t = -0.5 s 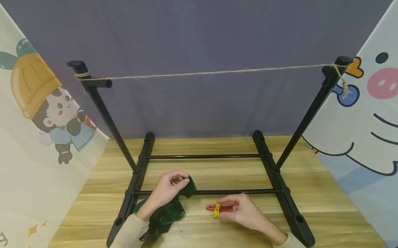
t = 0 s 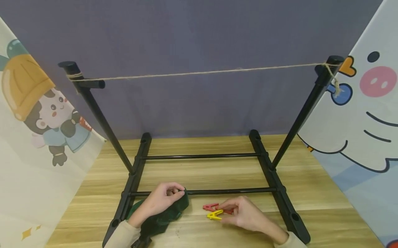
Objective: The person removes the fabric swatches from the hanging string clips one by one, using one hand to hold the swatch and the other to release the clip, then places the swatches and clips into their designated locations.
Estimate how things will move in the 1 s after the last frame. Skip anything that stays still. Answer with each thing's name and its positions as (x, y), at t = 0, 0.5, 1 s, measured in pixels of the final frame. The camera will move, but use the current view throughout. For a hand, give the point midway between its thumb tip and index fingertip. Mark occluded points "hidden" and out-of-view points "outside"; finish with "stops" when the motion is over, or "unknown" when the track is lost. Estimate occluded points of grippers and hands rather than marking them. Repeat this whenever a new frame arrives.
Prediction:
dark green fabric swatch: (180, 204) (174, 208) (167, 209)
left hand: (186, 193) (179, 199) (171, 206)

